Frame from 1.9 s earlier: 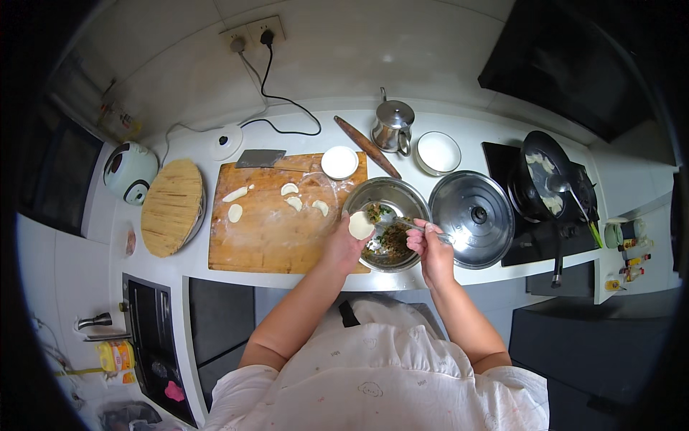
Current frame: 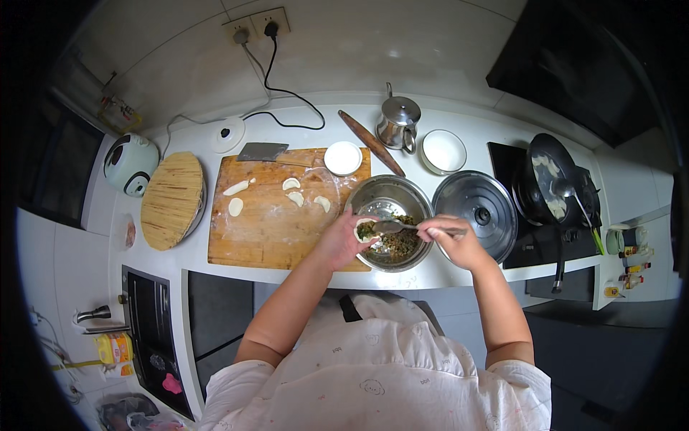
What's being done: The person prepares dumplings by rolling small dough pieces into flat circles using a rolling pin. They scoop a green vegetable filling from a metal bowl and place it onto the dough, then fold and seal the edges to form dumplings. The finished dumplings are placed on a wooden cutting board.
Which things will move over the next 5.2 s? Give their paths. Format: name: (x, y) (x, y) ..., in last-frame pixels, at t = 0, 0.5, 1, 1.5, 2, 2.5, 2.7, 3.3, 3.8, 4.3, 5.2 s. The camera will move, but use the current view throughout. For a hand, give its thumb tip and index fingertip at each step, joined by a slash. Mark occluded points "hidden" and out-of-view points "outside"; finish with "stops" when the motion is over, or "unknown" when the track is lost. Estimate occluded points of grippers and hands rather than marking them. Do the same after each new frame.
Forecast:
dumpling wrapper: (365, 231) (368, 227) (350, 212) (366, 228) (369, 229) (377, 236) stops
metal spoon: (411, 227) (400, 226) (399, 245) (399, 243) (444, 262) stops
left hand: (348, 205)/(377, 217) (346, 206)/(375, 210) (357, 225)/(354, 199) (370, 238)/(371, 215) (370, 237)/(369, 215) (375, 246)/(377, 224) (374, 244)/(376, 222) (376, 241)/(380, 220) (374, 240)/(378, 224) (375, 241)/(380, 225) (383, 252)/(383, 217)
right hand: (430, 230)/(422, 228) (417, 222)/(408, 226) (411, 266)/(399, 256) (396, 251)/(393, 233) (385, 243)/(392, 233) (390, 245)/(395, 234) (388, 244)/(394, 232) (394, 240)/(396, 236) (390, 244)/(393, 228) (388, 244)/(391, 232) (395, 245)/(394, 231)

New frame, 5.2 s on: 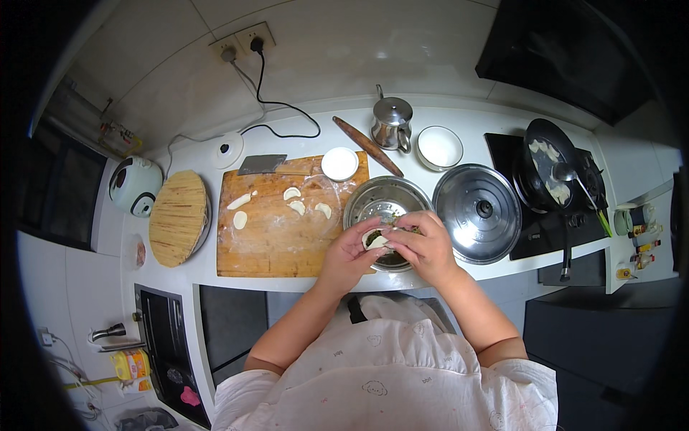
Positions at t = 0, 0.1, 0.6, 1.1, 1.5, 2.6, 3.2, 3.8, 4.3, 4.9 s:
dumpling wrapper: (376, 239) (376, 240) (380, 245) (380, 246) (381, 249) (380, 251) (386, 247) (385, 244) (381, 251) (384, 255)
left hand: (382, 253)/(379, 219) (381, 254)/(379, 219) (385, 256)/(381, 218) (384, 257)/(382, 219) (384, 261)/(381, 223) (388, 264)/(385, 219) (385, 261)/(382, 218) (389, 257)/(394, 234) (387, 261)/(389, 241) (388, 263)/(391, 241)
right hand: (393, 246)/(389, 231) (394, 246)/(390, 234) (395, 248)/(392, 234) (396, 250)/(394, 237) (395, 251)/(395, 237) (398, 258)/(389, 245) (392, 253)/(393, 239) (394, 252)/(395, 238) (389, 261)/(388, 250) (389, 256)/(392, 248)

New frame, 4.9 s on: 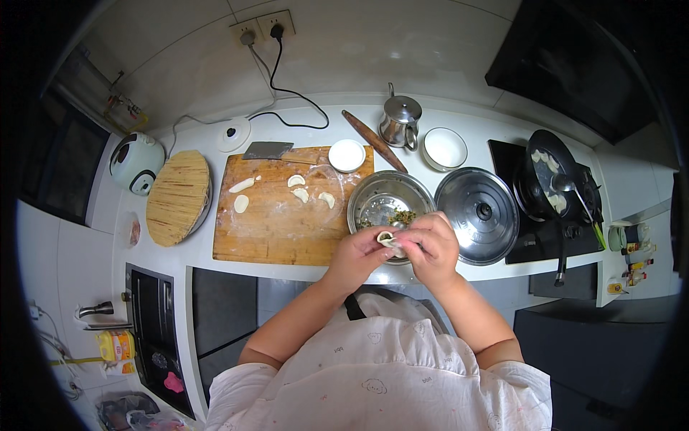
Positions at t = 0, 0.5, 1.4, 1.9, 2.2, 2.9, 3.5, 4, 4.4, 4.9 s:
dumpling wrapper: (390, 242) (394, 248) (390, 246) (389, 239) (391, 244) (386, 235) (376, 230) (341, 208) (320, 202) (318, 209)
left hand: (393, 251)/(397, 231) (391, 254)/(398, 237) (389, 247)/(395, 235) (388, 242)/(389, 211) (390, 245)/(386, 206) (385, 238)/(390, 218) (373, 231)/(377, 213) (340, 212)/(347, 195) (316, 203)/(327, 186) (316, 206)/(333, 190)
right hand: (395, 244)/(400, 234) (395, 243)/(396, 231) (407, 219)/(406, 219) (397, 231)/(404, 231) (394, 232)/(396, 228) (394, 228)/(400, 230) (391, 229)/(395, 232) (352, 225)/(360, 223) (333, 216)/(345, 217) (325, 215)/(336, 217)

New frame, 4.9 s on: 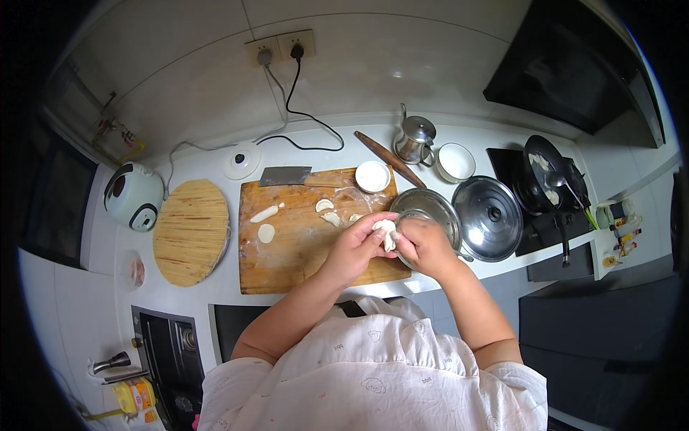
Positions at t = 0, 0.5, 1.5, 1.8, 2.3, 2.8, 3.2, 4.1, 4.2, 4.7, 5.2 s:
dumpling wrapper: (385, 233) (383, 235) (389, 240) (387, 245) (365, 261) (323, 258) (312, 237) (316, 226) stops
dumpling wrapper: (266, 233) (266, 233) (266, 233) (266, 233) (266, 233) (266, 233) (266, 233) (299, 232) (313, 232) (348, 244) (369, 253)
left hand: (383, 230)/(394, 214) (382, 229)/(388, 203) (387, 237)/(393, 205) (384, 242)/(387, 204) (365, 257)/(366, 228) (316, 254)/(320, 248) (294, 246)/(294, 238) (291, 231)/(289, 225) (305, 232)/(302, 224) (343, 239)/(343, 233) (368, 250)/(369, 245)
right hand: (396, 238)/(404, 238) (392, 241)/(402, 239) (397, 239)/(406, 237) (398, 236)/(398, 231) (371, 251)/(369, 244) (321, 268)/(325, 257) (313, 242)/(317, 237) (319, 246)/(322, 239) (322, 239)/(321, 235) (354, 239)/(353, 237) (373, 246)/(371, 240)

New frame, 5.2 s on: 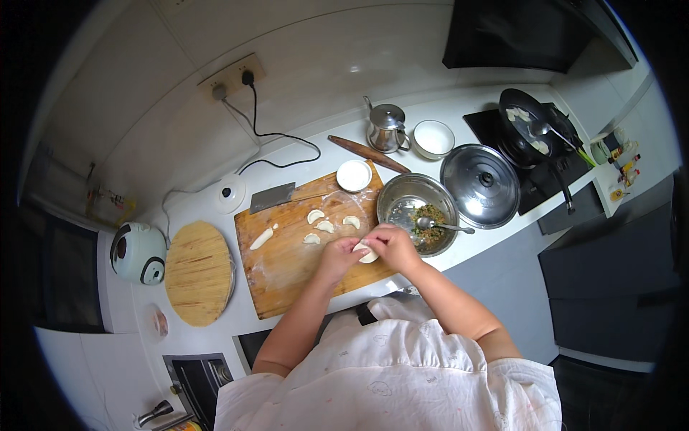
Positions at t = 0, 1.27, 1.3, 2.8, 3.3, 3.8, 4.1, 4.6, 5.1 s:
dumpling wrapper: (365, 252) (392, 269) (392, 270) (402, 272) (402, 272) (401, 272) (402, 270) (400, 268) (393, 270)
metal spoon: (444, 226) (422, 218) (423, 218) (434, 248) (426, 252) (426, 240) (427, 232) (424, 246) (425, 231)
left hand: (365, 249)/(365, 244) (387, 257)/(391, 258) (387, 257)/(391, 259) (400, 257)/(402, 260) (400, 258)/(401, 260) (400, 258)/(402, 260) (399, 257)/(402, 259) (396, 254)/(399, 257) (390, 261)/(393, 260)
right hand: (367, 244)/(364, 238) (427, 212)/(424, 209) (429, 210)/(427, 207) (443, 251)/(437, 247) (438, 255)/(432, 253) (434, 233)/(424, 237) (438, 227)/(428, 228) (431, 247)/(426, 246) (441, 225)/(431, 227)

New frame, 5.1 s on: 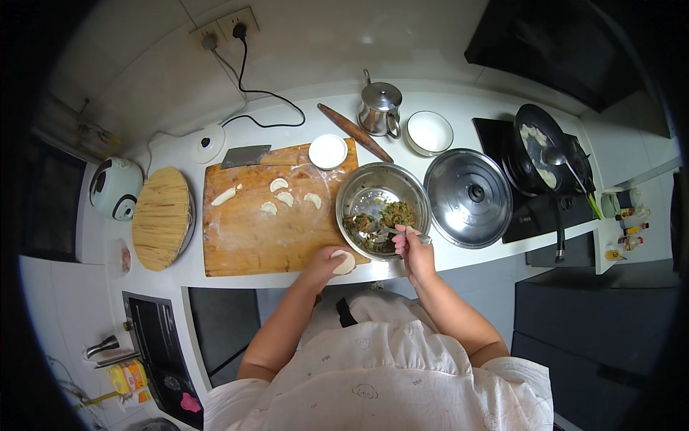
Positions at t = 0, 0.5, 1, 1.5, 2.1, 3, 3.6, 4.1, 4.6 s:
dumpling wrapper: (343, 262) (358, 216) (360, 211) (350, 202) (363, 218) (344, 212) (337, 216) (319, 223) (312, 216)
metal spoon: (390, 231) (411, 219) (379, 237) (415, 235) (406, 229) (416, 222) (390, 230) (392, 234) (393, 236)
left hand: (343, 251)/(349, 251) (346, 209)/(357, 204) (346, 196)/(368, 195) (324, 191)/(350, 189) (342, 195)/(369, 201) (327, 201)/(345, 198) (344, 229)/(343, 198) (319, 233)/(328, 207) (309, 221)/(314, 198)
right hand: (408, 229)/(397, 228) (424, 218)/(412, 215) (387, 259)/(380, 245) (425, 244)/(417, 234) (423, 237)/(412, 233) (424, 220)/(415, 221) (405, 247)/(395, 240) (406, 245)/(395, 238) (323, 238)/(328, 217)

